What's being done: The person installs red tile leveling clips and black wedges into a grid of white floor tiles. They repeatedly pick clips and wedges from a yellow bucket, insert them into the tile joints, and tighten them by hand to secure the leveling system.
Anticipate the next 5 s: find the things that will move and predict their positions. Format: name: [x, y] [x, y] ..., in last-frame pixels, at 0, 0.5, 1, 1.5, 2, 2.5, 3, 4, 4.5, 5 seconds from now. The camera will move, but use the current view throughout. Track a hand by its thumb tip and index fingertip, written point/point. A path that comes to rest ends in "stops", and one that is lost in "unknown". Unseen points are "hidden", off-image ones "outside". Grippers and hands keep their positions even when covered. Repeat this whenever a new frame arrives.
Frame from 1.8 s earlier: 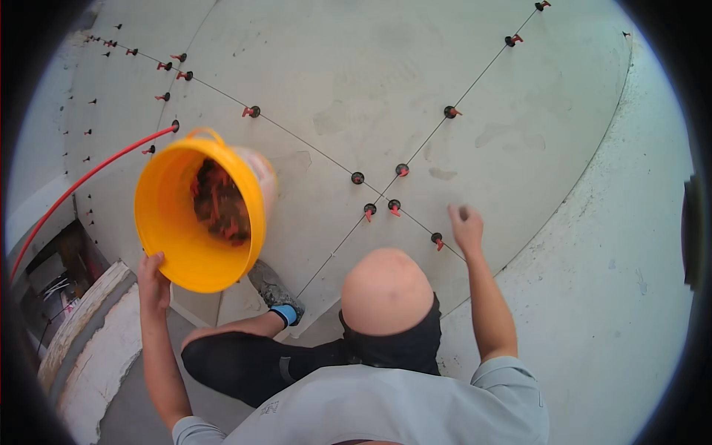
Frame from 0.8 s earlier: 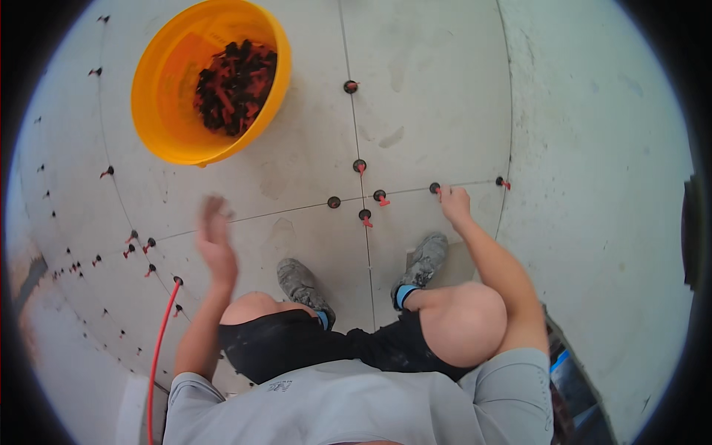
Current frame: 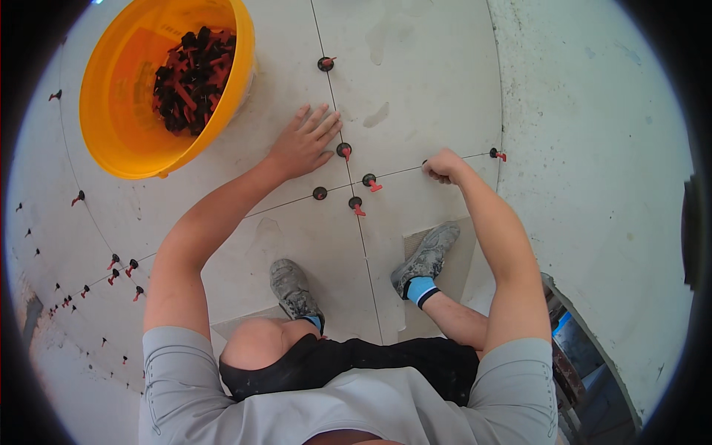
red and black tile leveler: [497, 155] [488, 150] [489, 150] [487, 150] [483, 146] [487, 150] stops
left hand: [331, 153]/[339, 124] [347, 153]/[356, 117] [314, 157]/[318, 123] [307, 148]/[313, 112] [486, 145]/[478, 135] [391, 173]/[412, 130] [396, 172]/[420, 124] stops
right hand: [424, 169]/[427, 174] [475, 157]/[487, 156] [495, 149]/[498, 159] [495, 146]/[491, 159] [477, 143]/[479, 150] [491, 150]/[496, 156] [496, 148]/[493, 154] [496, 149]/[491, 158] [493, 154]/[496, 155] [495, 155]/[498, 157]

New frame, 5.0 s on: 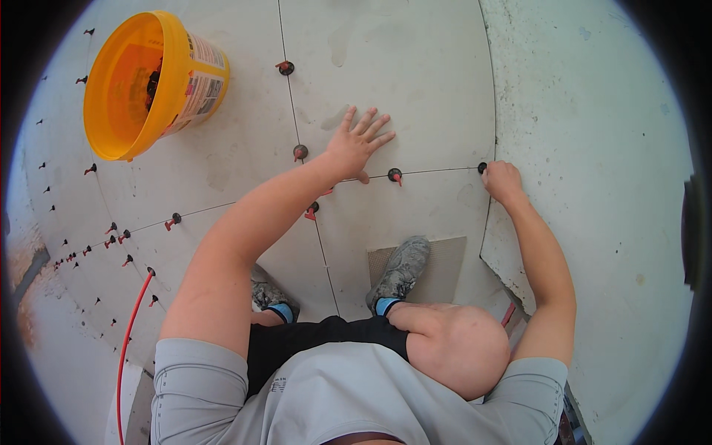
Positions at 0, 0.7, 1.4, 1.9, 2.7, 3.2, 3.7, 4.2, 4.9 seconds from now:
red and black tile leveler: [483, 168] [520, 154] hidden hidden hidden hidden hidden hidden hidden
right hand: [490, 173]/[494, 177] [525, 150]/[532, 158] [165, 49]/[192, 18] [409, 172]/[425, 178] [418, 172]/[419, 180] [419, 175]/[419, 180] [406, 179]/[425, 180] [413, 175]/[424, 181] [422, 185]/[428, 183]

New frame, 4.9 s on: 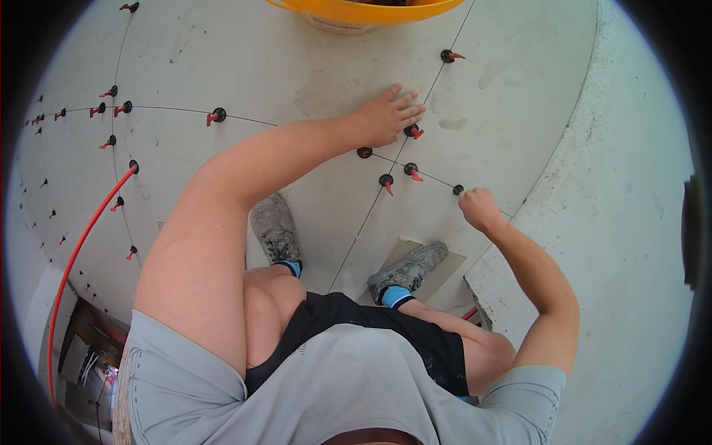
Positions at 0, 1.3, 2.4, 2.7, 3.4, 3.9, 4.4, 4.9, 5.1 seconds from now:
red and black tile leveler: [458, 191] [457, 190] [459, 189] [459, 191] [456, 191] [449, 191] [448, 193] stops
left hand: [393, 137]/[419, 116] [389, 139]/[418, 115] [389, 138]/[418, 115] [389, 139]/[418, 115] [391, 107]/[421, 96] [369, 95]/[397, 80] [364, 95]/[393, 79] stops
right hand: [464, 204]/[469, 206] [464, 198]/[466, 199] [460, 195]/[466, 200] [462, 197]/[467, 205] [454, 189]/[454, 203] [450, 193]/[441, 198] [445, 199]/[447, 206] [438, 193]/[440, 201] [439, 196]/[443, 200]

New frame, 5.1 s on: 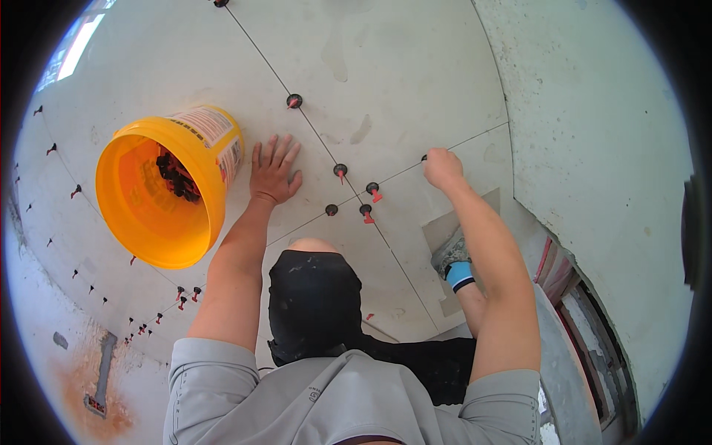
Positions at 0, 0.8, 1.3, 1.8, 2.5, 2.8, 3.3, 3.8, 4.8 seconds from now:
right hand: [425, 166]/[434, 164] [431, 162]/[430, 170] [430, 163]/[433, 169] [434, 164]/[437, 167] [430, 165]/[440, 166] [439, 151]/[425, 168] [427, 156]/[437, 166] [429, 160]/[438, 168] [433, 163]/[431, 172]

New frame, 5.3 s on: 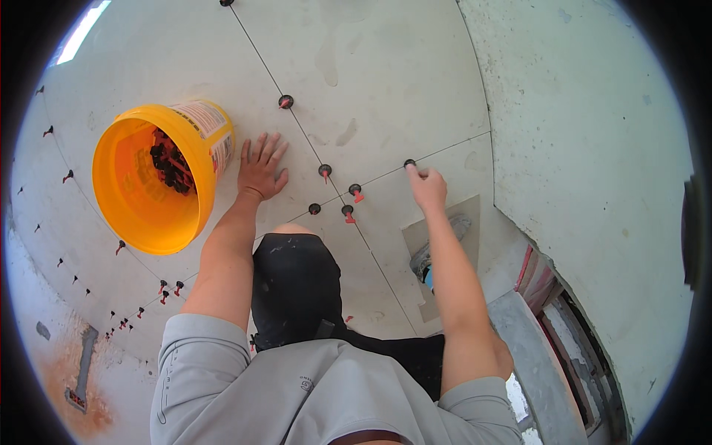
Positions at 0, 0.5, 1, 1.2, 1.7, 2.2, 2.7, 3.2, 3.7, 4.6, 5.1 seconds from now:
red and black tile leveler: [411, 166] [411, 166] [412, 165] [413, 167] [413, 162] [446, 164] [411, 162] [374, 190] hidden hidden hidden
right hand: [415, 170]/[420, 178] [416, 172]/[421, 179] [414, 166]/[413, 171] [412, 173]/[425, 177] [418, 163]/[413, 166] [451, 168]/[444, 180] [413, 176]/[411, 188] [397, 198]/[396, 183] [417, 170]/[416, 175] [410, 166]/[409, 175] [410, 167]/[409, 176]

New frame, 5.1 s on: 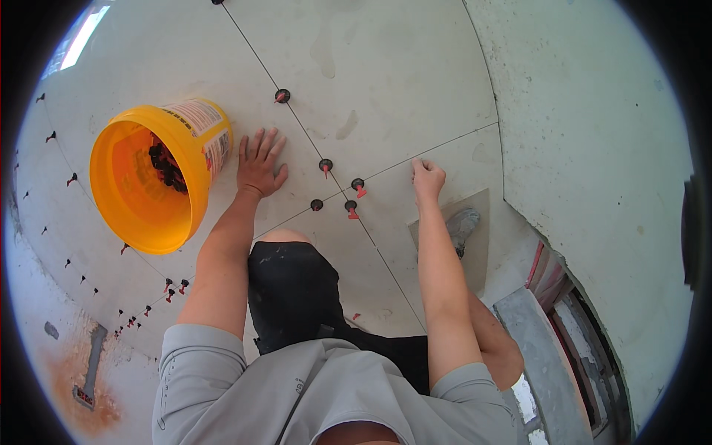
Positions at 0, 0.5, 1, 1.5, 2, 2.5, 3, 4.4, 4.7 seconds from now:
right hand: [415, 160]/[415, 169] [419, 157]/[418, 167] [426, 153]/[425, 164] [417, 159]/[417, 165] [417, 158]/[416, 165] [416, 158]/[415, 165] [418, 155]/[418, 164] [365, 186]/[360, 193] [367, 188]/[363, 193]

